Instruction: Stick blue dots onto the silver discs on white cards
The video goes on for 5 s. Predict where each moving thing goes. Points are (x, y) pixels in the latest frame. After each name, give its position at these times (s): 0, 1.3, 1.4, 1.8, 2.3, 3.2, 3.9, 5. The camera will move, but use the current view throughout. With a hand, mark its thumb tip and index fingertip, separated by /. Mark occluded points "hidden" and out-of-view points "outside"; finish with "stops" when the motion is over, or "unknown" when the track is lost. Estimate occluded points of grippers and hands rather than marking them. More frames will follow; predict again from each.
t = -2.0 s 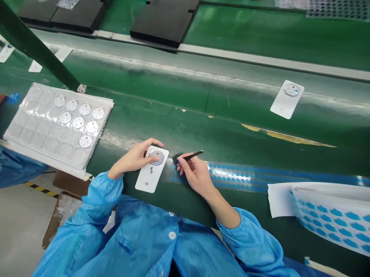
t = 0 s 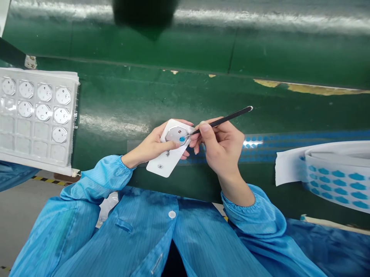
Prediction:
black tweezers: (222, 121) (207, 125) (208, 125) (211, 124) (215, 125) (224, 126) (225, 127) (242, 129)
white card with silver disc: (170, 148) (181, 151) (181, 151) (185, 153) (175, 146) (174, 150) (173, 153) (171, 152)
blue dot sticker: (182, 139) (185, 131) (185, 131) (189, 135) (184, 130) (183, 142) (182, 140) (179, 135)
left hand: (187, 145)/(191, 126) (186, 140)/(188, 115) (186, 141)/(188, 116) (185, 147)/(190, 117) (181, 136)/(184, 118) (182, 142)/(185, 123) (186, 144)/(188, 128) (183, 136)/(182, 122)
right hand: (203, 124)/(197, 130) (186, 133)/(189, 132) (186, 133)/(190, 133) (188, 135)/(193, 133) unknown

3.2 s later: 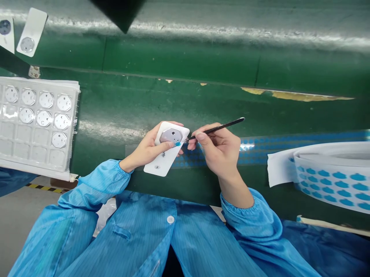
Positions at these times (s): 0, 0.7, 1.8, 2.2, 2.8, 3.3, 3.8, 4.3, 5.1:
black tweezers: (215, 129) (216, 129) (231, 131) (199, 128) (202, 131) (191, 134) (190, 134) (188, 135) (216, 140)
white card with silver disc: (166, 149) (167, 152) (166, 151) (172, 148) (176, 152) (168, 152) stops
blue dot sticker: (178, 144) (177, 143) (175, 138) (178, 133) (176, 136) stops
left hand: (178, 144)/(181, 126) (181, 146)/(183, 131) (179, 139)/(177, 126) (177, 142)/(176, 118) (180, 148)/(182, 122) (178, 138)/(174, 133) stops
right hand: (196, 132)/(194, 135) (198, 131)/(196, 135) (210, 131)/(204, 134) (179, 139)/(183, 130) (182, 139)/(185, 139) (176, 144)/(178, 142) (173, 146)/(179, 146) (174, 145)/(176, 146) (197, 139)/(198, 136)

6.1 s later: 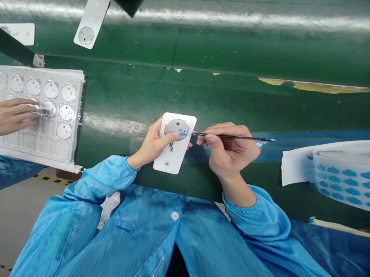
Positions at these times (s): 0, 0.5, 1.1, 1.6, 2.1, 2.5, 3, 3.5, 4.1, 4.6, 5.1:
black tweezers: (231, 137) (243, 134) (240, 128) (321, 123) (355, 118) (357, 119) (321, 128) (325, 106) (245, 111) (244, 110) (247, 109)
white card with silver disc: (174, 143) (173, 144) (166, 145) (156, 92) outside outside outside outside outside hidden hidden
white card with silver disc: (92, 22) (92, 22) (92, 22) (92, 22) (92, 22) (92, 22) (116, 32) (108, 64) (174, 138) (177, 136) (178, 135)
blue dot sticker: (183, 133) (191, 131) (194, 126) (258, 113) (293, 101) (296, 103) (257, 115) (246, 105) (190, 118) (190, 120) (193, 122)
left hand: (186, 134)/(179, 125) (189, 131)/(183, 124) (180, 128)/(176, 119) (181, 89)/(176, 68) outside outside (130, 45)/(100, 32) outside/(102, 15) (183, 135)/(189, 107) (197, 129)/(195, 110) (197, 130)/(196, 111)
right hand: (207, 135)/(208, 135) (222, 130)/(221, 131) (223, 126)/(224, 129) (290, 117)/(289, 119) (323, 112)/(327, 110) (326, 111)/(329, 109) (287, 122)/(287, 122) (306, 98)/(282, 105) (224, 109)/(219, 116) stops

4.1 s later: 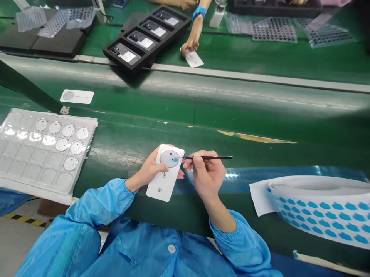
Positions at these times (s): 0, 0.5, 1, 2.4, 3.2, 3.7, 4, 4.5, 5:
black tweezers: (206, 158) (206, 157) (207, 157) (194, 155) (193, 157) (189, 160) (188, 159) (186, 159) (174, 167)
white card with silver disc: (165, 172) (168, 171) (169, 170) (171, 169) (170, 169) (165, 170) (163, 169) (160, 165) (155, 160)
left hand: (172, 171)/(175, 151) (180, 167)/(179, 153) (181, 168)/(180, 154) (177, 164)/(174, 149) (177, 161)/(176, 152) (172, 154)/(169, 155) (172, 152)/(169, 154) (167, 148)/(166, 148) (160, 141)/(157, 141)
right hand: (195, 156)/(193, 159) (194, 156)/(193, 159) (194, 157)/(194, 159) (181, 160)/(180, 154) (182, 162)/(180, 155) (180, 161)/(177, 157) (179, 160)/(176, 156) (177, 159)/(175, 156) (164, 168)/(165, 172)

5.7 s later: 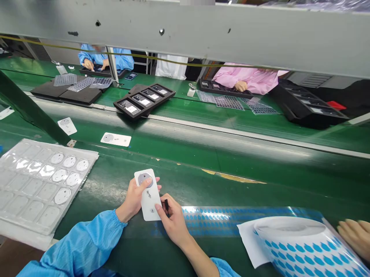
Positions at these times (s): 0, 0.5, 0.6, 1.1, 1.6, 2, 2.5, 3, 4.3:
black tweezers: (166, 206) (170, 201) (170, 199) (174, 205) (170, 197) (232, 146) (199, 175) (164, 212) (189, 192)
white card with silver disc: (149, 195) (156, 197) (158, 197) (158, 198) (154, 186) (217, 141) (212, 160) stops
white card with silver disc: (116, 139) (116, 139) (116, 139) (116, 139) (116, 139) (128, 141) (134, 143) (122, 161) (155, 203)
blue dot sticker: hidden (159, 182) (161, 184) (162, 185) (155, 173) (223, 135) (216, 156) stops
left hand: (154, 178)/(152, 177) (159, 187)/(160, 174) (161, 188)/(162, 177) (163, 188)/(162, 178) (154, 173)/(152, 162) (129, 141)/(111, 133) (134, 144)/(121, 133) (120, 147)/(124, 146) (170, 207)/(171, 198)
right hand: (157, 203)/(158, 209) (168, 200)/(162, 188) (167, 199)/(161, 186) (170, 201)/(167, 191) (165, 195)/(168, 205) (225, 149)/(225, 155) (195, 178)/(192, 175) (156, 216)/(157, 221) (180, 191)/(178, 196)

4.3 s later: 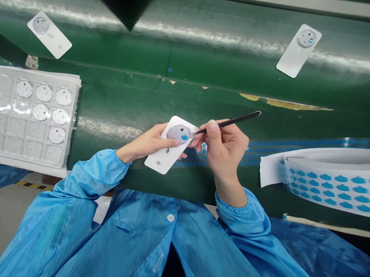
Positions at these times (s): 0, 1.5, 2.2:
black tweezers: (225, 123) (230, 119) (203, 126)
white card with silver disc: (171, 145) (181, 143) (188, 148)
blue dot sticker: (184, 138) (183, 130) hidden
left hand: (187, 144)/(187, 134) (187, 137)/(185, 125) (188, 144)/(187, 118)
right hand: (210, 122)/(201, 130) (212, 123)/(206, 120) (187, 131)/(188, 137)

